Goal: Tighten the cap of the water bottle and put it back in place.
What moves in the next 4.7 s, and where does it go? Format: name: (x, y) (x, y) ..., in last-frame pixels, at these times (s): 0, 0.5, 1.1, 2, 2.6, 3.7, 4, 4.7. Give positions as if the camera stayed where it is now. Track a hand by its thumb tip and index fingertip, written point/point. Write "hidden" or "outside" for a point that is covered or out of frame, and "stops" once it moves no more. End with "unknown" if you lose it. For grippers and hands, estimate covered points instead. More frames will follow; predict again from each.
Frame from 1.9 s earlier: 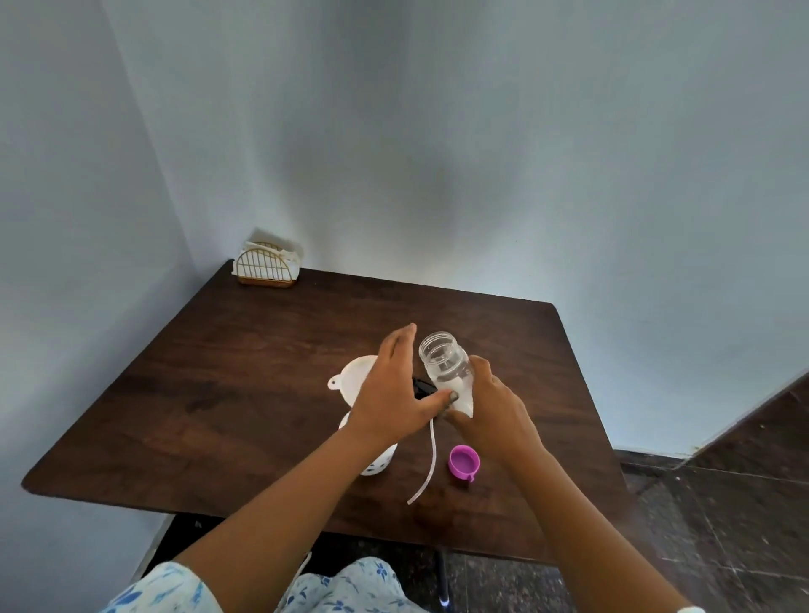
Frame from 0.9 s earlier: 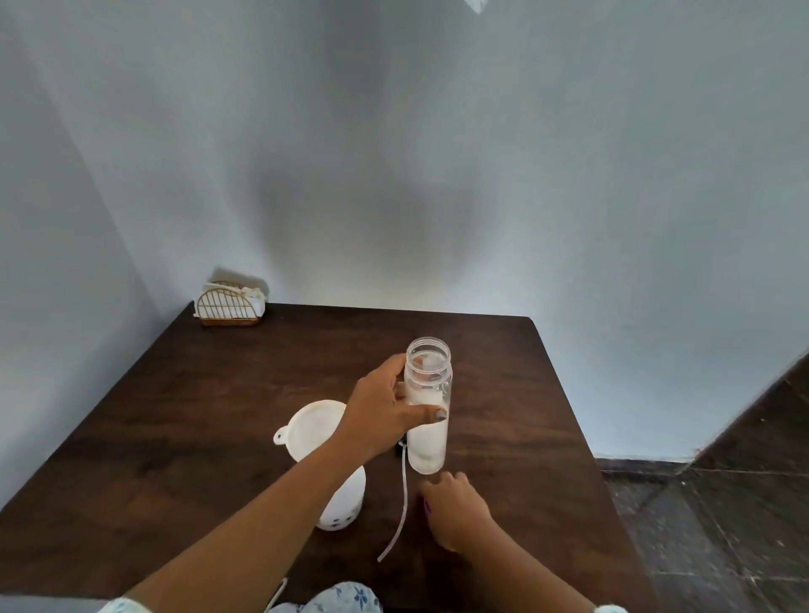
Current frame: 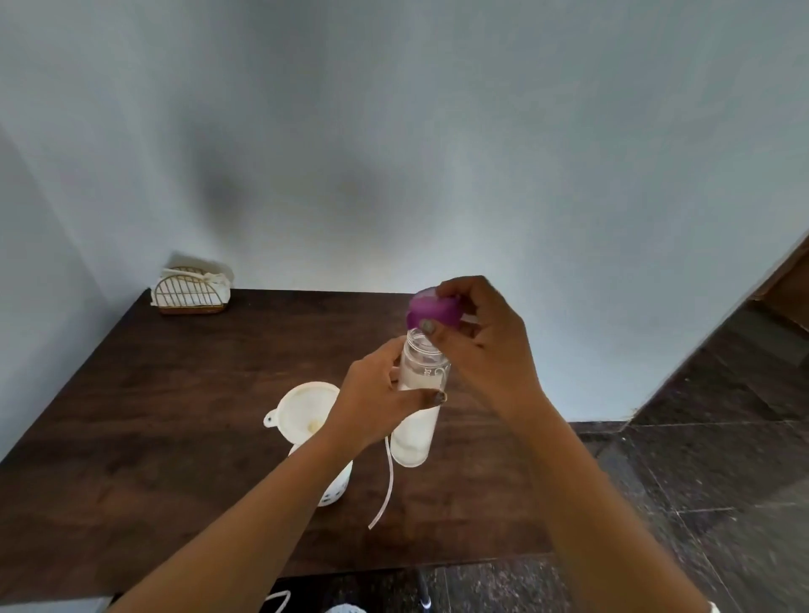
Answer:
clear water bottle: (418, 404) (401, 426) (391, 429) (388, 431) (407, 434) (408, 433) (410, 429) (409, 411)
purple bottle cap: (434, 310) (413, 353) (400, 371) (398, 368) (411, 360) (420, 367) (420, 362) (409, 350)
left hand: (444, 392)/(427, 345) (429, 405)/(411, 354) (420, 411)/(404, 360) (422, 421)/(404, 371) (432, 419)/(414, 376) (438, 417)/(420, 361) (439, 417)/(419, 362) (437, 403)/(419, 344)
right hand: (416, 322)/(437, 293) (381, 374)/(405, 311) (383, 391)/(365, 334) (372, 370)/(383, 340) (369, 373)/(414, 339) (379, 388)/(403, 326) (381, 376)/(420, 323) (384, 367)/(384, 307)

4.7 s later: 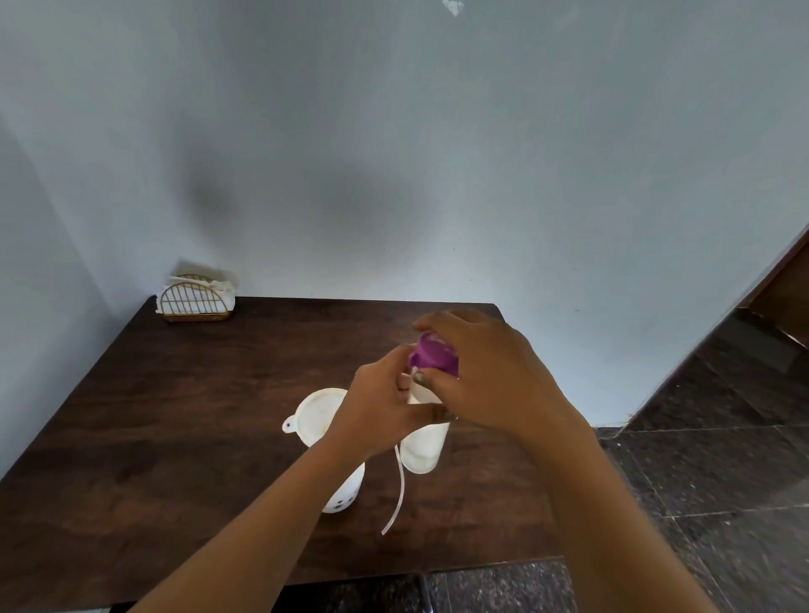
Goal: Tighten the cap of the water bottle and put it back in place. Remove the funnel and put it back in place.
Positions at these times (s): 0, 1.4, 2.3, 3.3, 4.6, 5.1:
clear water bottle: (427, 415) (330, 303) (260, 297) (267, 281) stops
purple bottle cap: (435, 355) (329, 248) (249, 254) (259, 241) stops
left hand: (456, 406)/(436, 349) (345, 292)/(334, 259) (272, 282)/(254, 264) (271, 274)/(239, 245) (327, 471)/(312, 435) (334, 459)/(324, 448)
right hand: (409, 371)/(407, 314) (311, 264)/(319, 219) (248, 266)/(242, 239) (259, 271)/(255, 225) (302, 442)/(272, 436) (286, 418)/(293, 414)

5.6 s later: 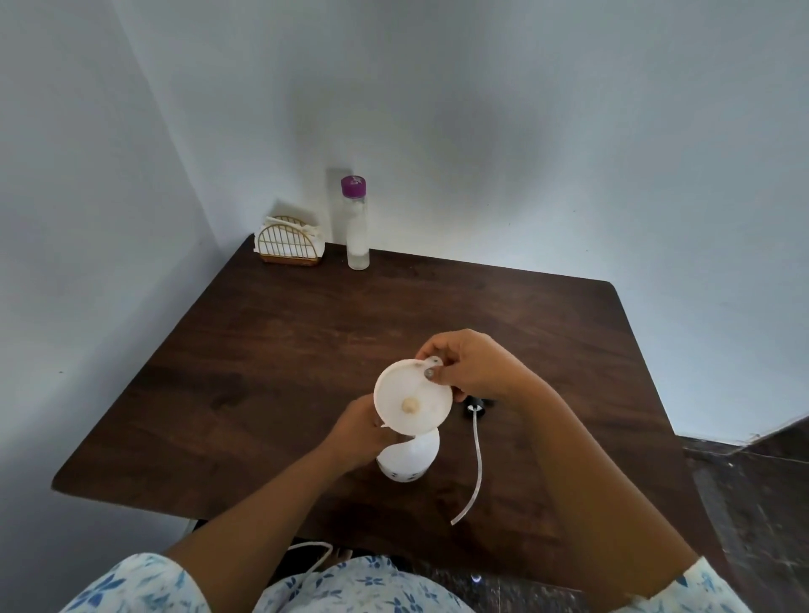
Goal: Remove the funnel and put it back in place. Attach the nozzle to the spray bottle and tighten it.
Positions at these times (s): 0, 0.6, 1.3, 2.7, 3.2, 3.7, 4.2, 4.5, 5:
white plastic funnel: (412, 397) (444, 379) (446, 385) (410, 299) (392, 273) (398, 258) stops
left hand: (414, 434)/(410, 409) (415, 433)/(417, 405) (414, 435)/(418, 408) (380, 427)/(396, 383) (372, 321)/(364, 290) (374, 317)/(366, 306) (371, 316)/(365, 307) (363, 323)/(362, 306) (363, 402)/(368, 370)
right hand: (422, 369)/(413, 364) (462, 384)/(458, 372) (458, 391)/(457, 377) (428, 303)/(430, 299) (413, 277)/(413, 275) (416, 266)/(417, 265) (414, 270)/(429, 267) (429, 314)/(440, 306) (443, 389)/(469, 370)

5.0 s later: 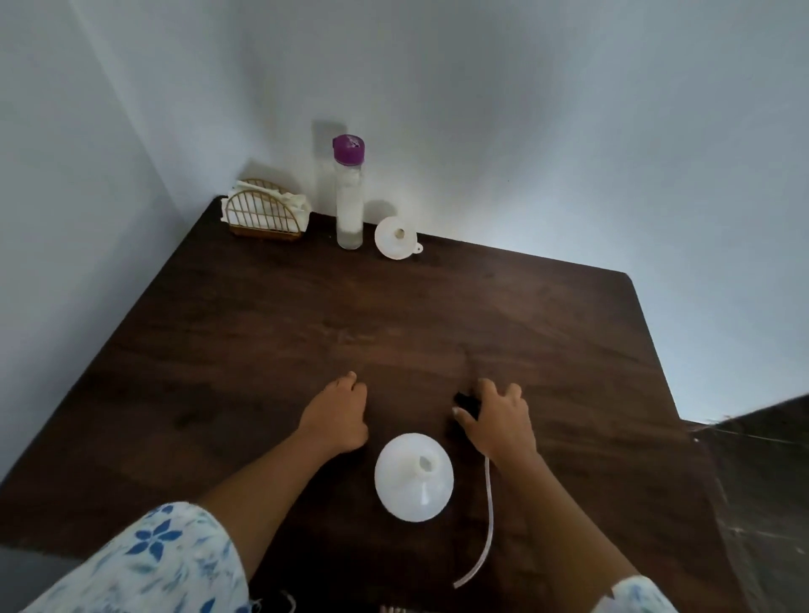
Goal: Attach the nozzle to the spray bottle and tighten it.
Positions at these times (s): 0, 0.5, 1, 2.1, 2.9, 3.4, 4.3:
black spray nozzle with tube: (468, 407) (472, 424) (512, 373) (594, 434) (469, 397) (438, 435) (423, 448)
left hand: (360, 420)/(364, 379) (423, 521)/(426, 431) (428, 480)/(423, 434) (428, 478)/(421, 433) (428, 481)/(428, 441) (429, 481)/(431, 445) (420, 476)/(433, 441)
right hand: (452, 407)/(480, 382) (489, 453)/(493, 421) (506, 416)/(532, 367) (590, 441)/(550, 423) (447, 419)/(435, 421) (430, 468)/(419, 451) (412, 464)/(417, 444)

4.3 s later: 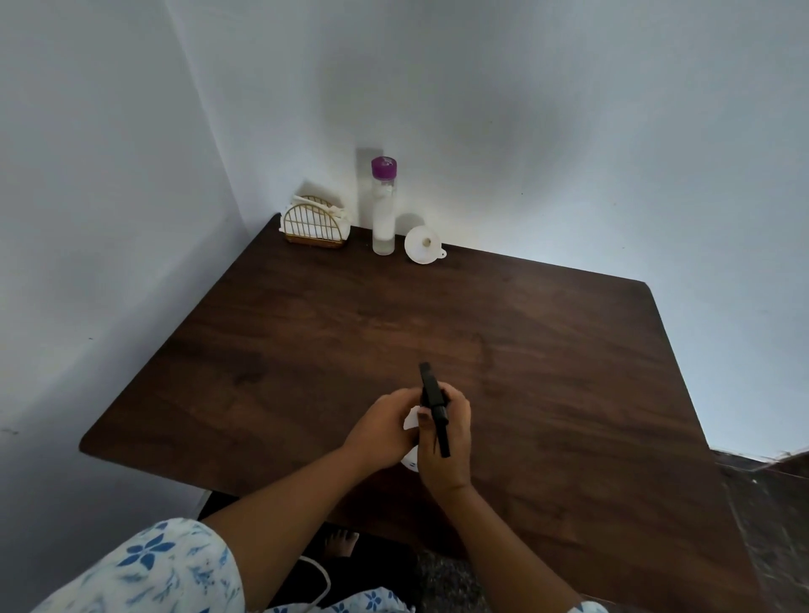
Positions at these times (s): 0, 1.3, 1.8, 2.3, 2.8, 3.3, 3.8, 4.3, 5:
left hand: (430, 423)/(442, 394) (432, 431)/(440, 392) (429, 428)/(444, 401) (432, 424)/(445, 404) (435, 427)/(443, 403) (435, 427)/(439, 404) (431, 431)/(435, 402) (428, 428)/(432, 399) (435, 436)/(426, 404)
right hand: (422, 404)/(424, 378) (431, 414)/(423, 394) (424, 418)/(438, 404) (417, 405)/(436, 402) (417, 414)/(437, 402) (418, 413)/(434, 401) (427, 410)/(427, 397) (426, 409)/(424, 395) (426, 411)/(415, 386)

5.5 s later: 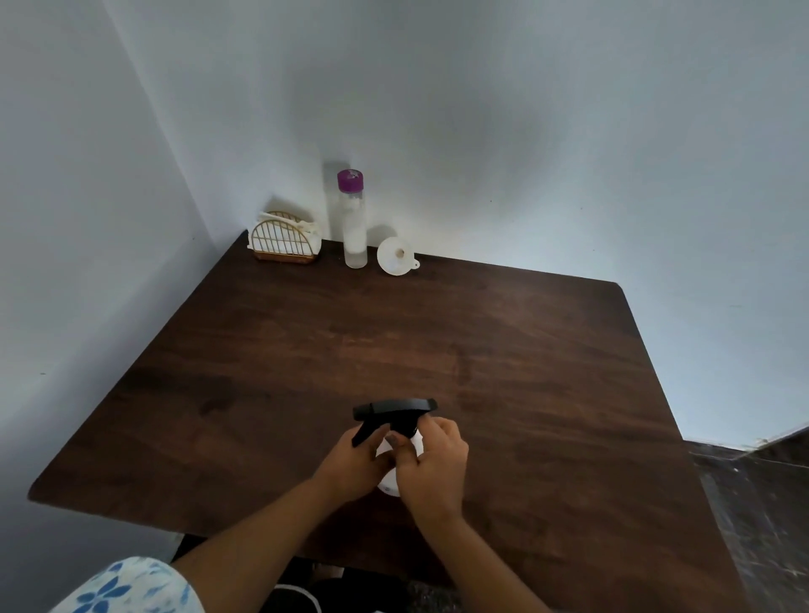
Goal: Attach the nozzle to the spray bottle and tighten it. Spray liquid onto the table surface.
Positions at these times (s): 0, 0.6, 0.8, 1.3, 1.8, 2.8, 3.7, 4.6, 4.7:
black spray nozzle with tube: (396, 415) (409, 381) (409, 382) (428, 350) (422, 348) (459, 369) (452, 379) (576, 422) (598, 432)
white spray bottle: (396, 466) (396, 466) (396, 466) (412, 449) (411, 457) (464, 482) (435, 514) (528, 551) (542, 561)
left hand: (394, 447)/(406, 423) (410, 416)/(412, 390) (416, 422)/(420, 392) (412, 435)/(397, 385) (405, 475)/(393, 411) (414, 485)/(372, 475) (402, 470)/(373, 484) (521, 499)/(483, 459) (523, 499)/(482, 462)
right hand: (388, 434)/(395, 435) (404, 399)/(410, 392) (401, 402)/(403, 374) (395, 386)/(412, 368) (383, 378)/(379, 362) (444, 402)/(431, 408) (432, 417)/(433, 416) (559, 447)/(538, 447) (580, 456)/(559, 454)

